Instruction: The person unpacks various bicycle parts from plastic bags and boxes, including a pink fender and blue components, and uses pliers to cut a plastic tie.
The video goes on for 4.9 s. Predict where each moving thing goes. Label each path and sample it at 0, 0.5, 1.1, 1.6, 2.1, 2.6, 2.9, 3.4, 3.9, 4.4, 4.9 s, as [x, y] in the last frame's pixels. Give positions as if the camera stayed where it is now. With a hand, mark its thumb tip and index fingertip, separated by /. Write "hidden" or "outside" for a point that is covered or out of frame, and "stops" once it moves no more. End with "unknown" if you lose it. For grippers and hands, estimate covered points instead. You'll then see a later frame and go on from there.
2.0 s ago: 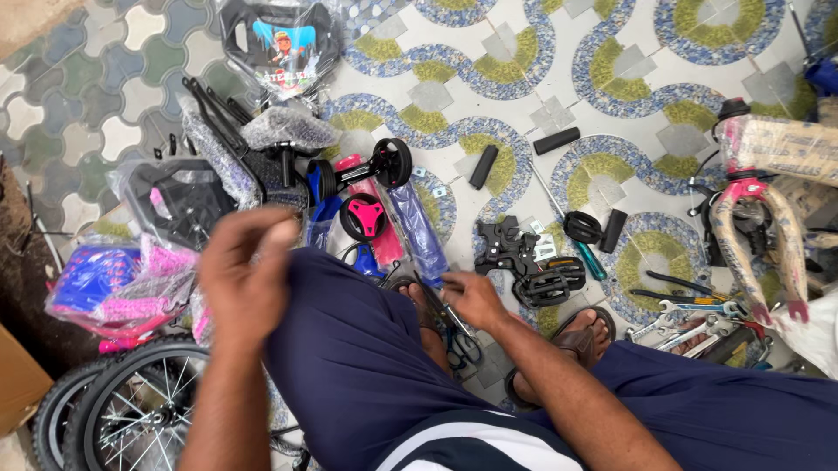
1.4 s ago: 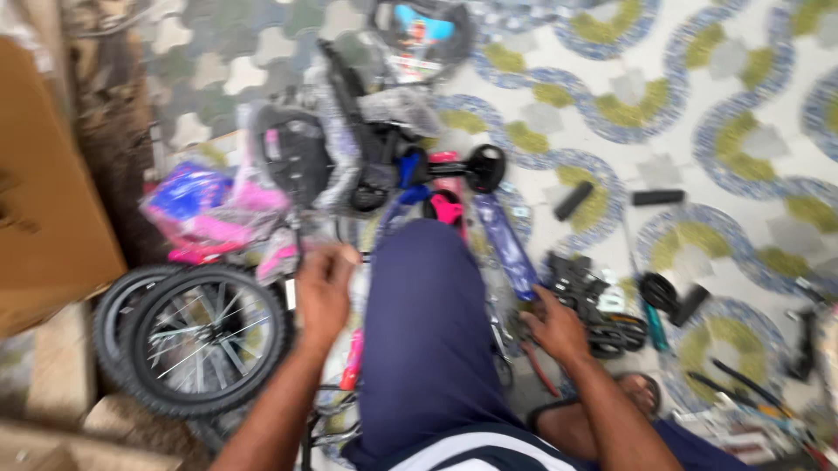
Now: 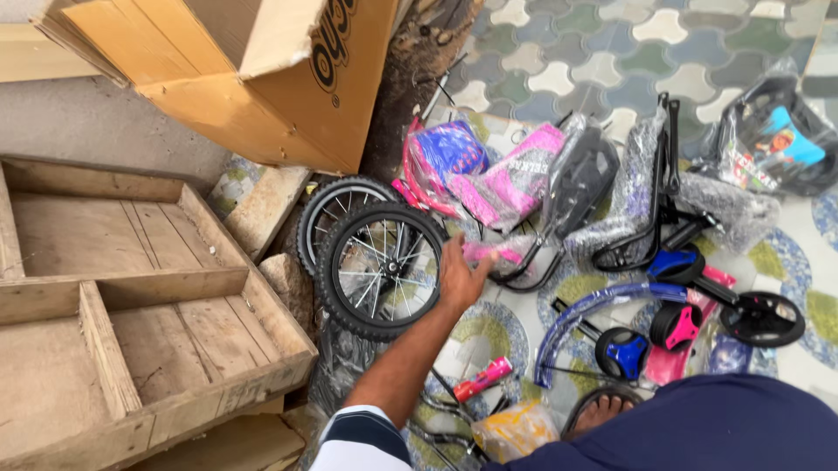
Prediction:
pink fender in plastic wrap: [416, 173] [416, 173] [437, 205] [457, 234] outside outside outside outside hidden hidden outside
left hand: [492, 256]/[461, 237] [456, 238]/[444, 214] [452, 244]/[452, 226] [438, 226]/[437, 218] outside outside outside outside outside outside outside

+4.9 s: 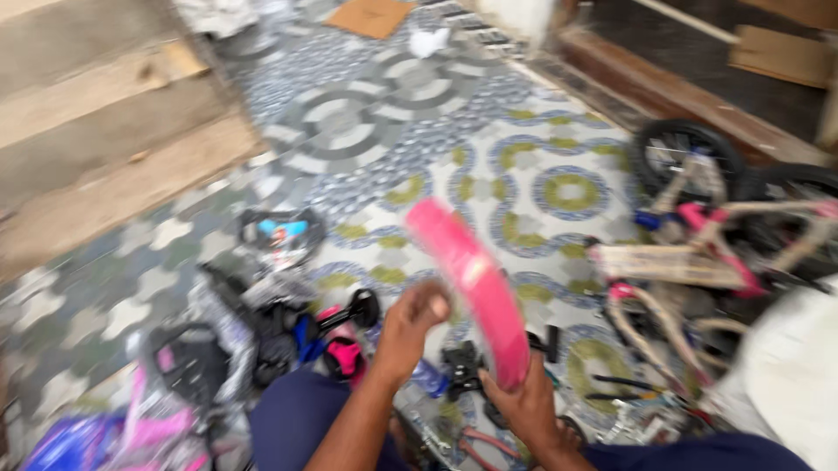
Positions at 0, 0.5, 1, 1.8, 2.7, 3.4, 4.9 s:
pink fender in plastic wrap: [482, 285] [417, 336] [428, 341] [453, 331] [466, 442] [469, 436] [469, 436]
small red and white reflector: hidden hidden hidden hidden hidden [491, 384] [501, 342]
left hand: [438, 306]/[440, 293] [360, 289]/[379, 282] [423, 331]/[423, 297] [422, 304]/[431, 297] [381, 271]/[380, 267] [405, 269]/[404, 266] [496, 357]/[501, 331]
right hand: [485, 373]/[516, 352] [454, 417]/[480, 372] [444, 402]/[471, 374] [446, 394]/[479, 375] [471, 454]/[466, 439] [496, 384]/[489, 381] [515, 357]/[515, 346]

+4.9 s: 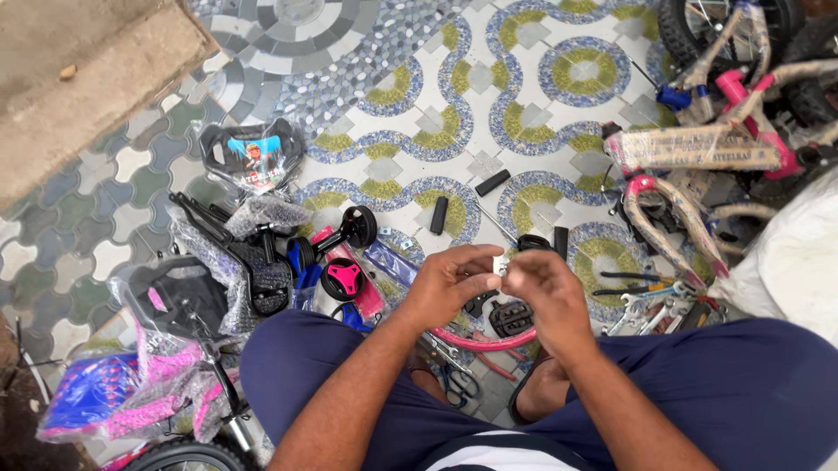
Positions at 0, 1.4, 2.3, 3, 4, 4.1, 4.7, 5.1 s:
pink fender in plastic wrap: [484, 345] [484, 345] [484, 345] [484, 345] [492, 294] [496, 298] [487, 325] [486, 333]
small red and white reflector: [500, 266] [493, 276] [489, 279] [472, 247] [407, 226] hidden hidden hidden
left hand: [494, 282]/[500, 253] [492, 286]/[501, 263] [489, 291]/[501, 265] [476, 259]/[478, 235] [409, 230]/[414, 221] [440, 260]/[452, 248] [467, 326]/[478, 310] [442, 311]/[447, 283]
right hand: [516, 280]/[516, 268] [503, 273]/[496, 276] [509, 274]/[498, 272] [470, 301]/[471, 300] [495, 358]/[483, 344] [499, 370]/[484, 356] [506, 344]/[486, 323] [485, 364]/[474, 348]

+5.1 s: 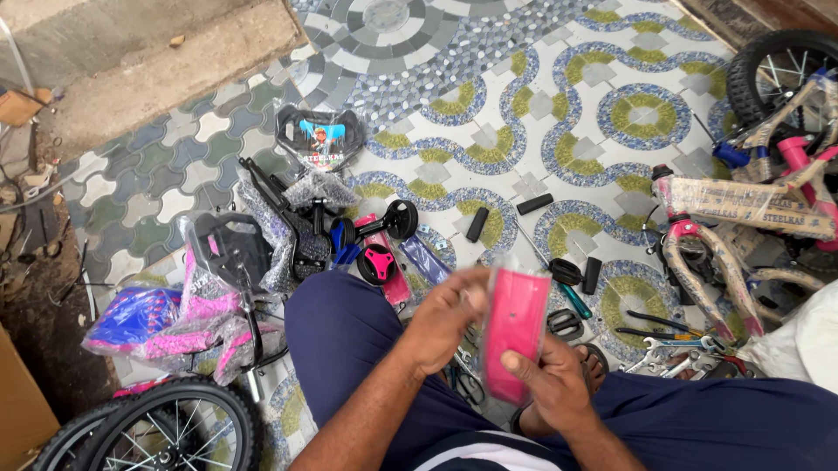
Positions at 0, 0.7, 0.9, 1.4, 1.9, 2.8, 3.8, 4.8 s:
pink fender in plastic wrap: [515, 334] [520, 329] [520, 331] [537, 295] [506, 320] [519, 323] [440, 341] [589, 368]
small red and white reflector: hidden [453, 312] [456, 311] [451, 351] [427, 386] [456, 292] [429, 341] hidden
left hand: [480, 298]/[489, 276] [457, 308]/[463, 285] [458, 313]/[471, 298] [477, 378]/[477, 362] [455, 407]/[459, 401] [455, 305]/[468, 272] [410, 336]/[419, 327] [513, 269]/[482, 276]
right hand: [509, 360]/[501, 344] [515, 352]/[505, 338] [515, 352]/[503, 338] [561, 280]/[544, 262] [524, 316]/[511, 289] [534, 312]/[520, 292] [424, 393]/[411, 375] [500, 307]/[506, 299]

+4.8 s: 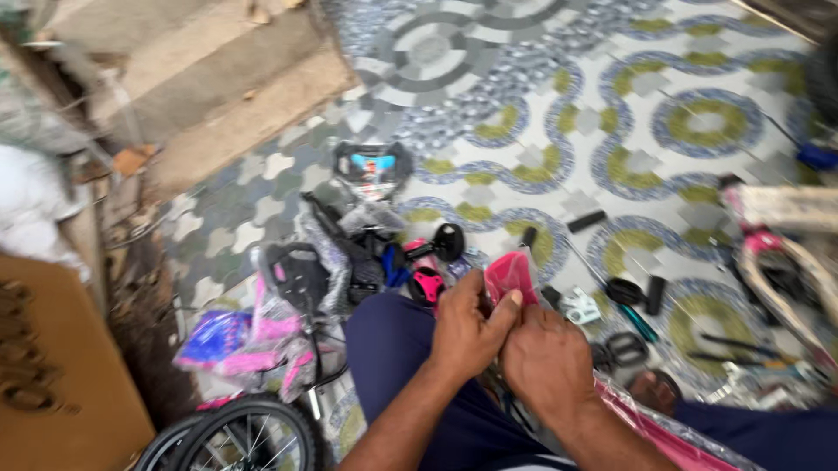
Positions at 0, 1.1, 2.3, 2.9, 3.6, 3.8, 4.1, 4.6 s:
pink fender in plastic wrap: [596, 392] [604, 408] [599, 420] [600, 424] [610, 417] [609, 404] [598, 333] [596, 341]
left hand: [518, 292]/[490, 299] [572, 324]/[562, 317] [560, 317]/[551, 312] [559, 318]/[552, 314] [565, 327]/[557, 327] [567, 332]/[568, 324] [589, 318]/[575, 316] [338, 336]/[333, 333]
right hand: [513, 331]/[520, 323] [592, 302]/[573, 302] [573, 312]/[569, 309] [573, 319]/[569, 313] [622, 337]/[613, 327] [596, 335]/[586, 324] [555, 320]/[545, 315] [565, 319]/[558, 316]

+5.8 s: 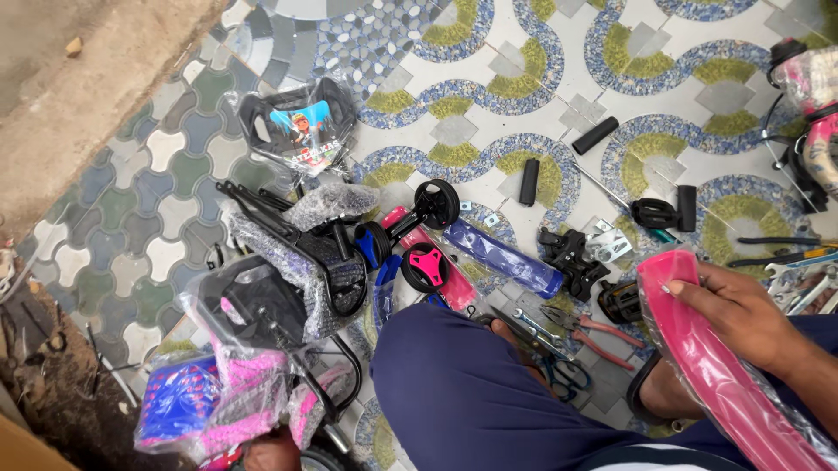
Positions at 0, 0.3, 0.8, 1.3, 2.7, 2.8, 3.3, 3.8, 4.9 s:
pink fender in plastic wrap: [714, 373] [703, 355] [690, 351] [719, 378] [717, 371] [707, 372] [725, 401] [728, 407] [736, 419]
thin black wire fender stay: hidden hidden hidden hidden hidden outside [702, 364] [692, 380] [682, 370]
left hand: [271, 405]/[263, 423] [289, 407]/[280, 434] outside [641, 310]/[616, 268] [641, 278]/[630, 269] [637, 276]/[626, 272] [653, 290]/[643, 275] [655, 289]/[649, 275] [656, 296]/[634, 280]
right hand: [673, 287]/[666, 284] [660, 280]/[651, 276] [653, 269]/[637, 263] [679, 278]/[657, 267] [775, 214]/[796, 219] outside [726, 328]/[724, 323] [728, 304]/[706, 323] [708, 301]/[704, 318]

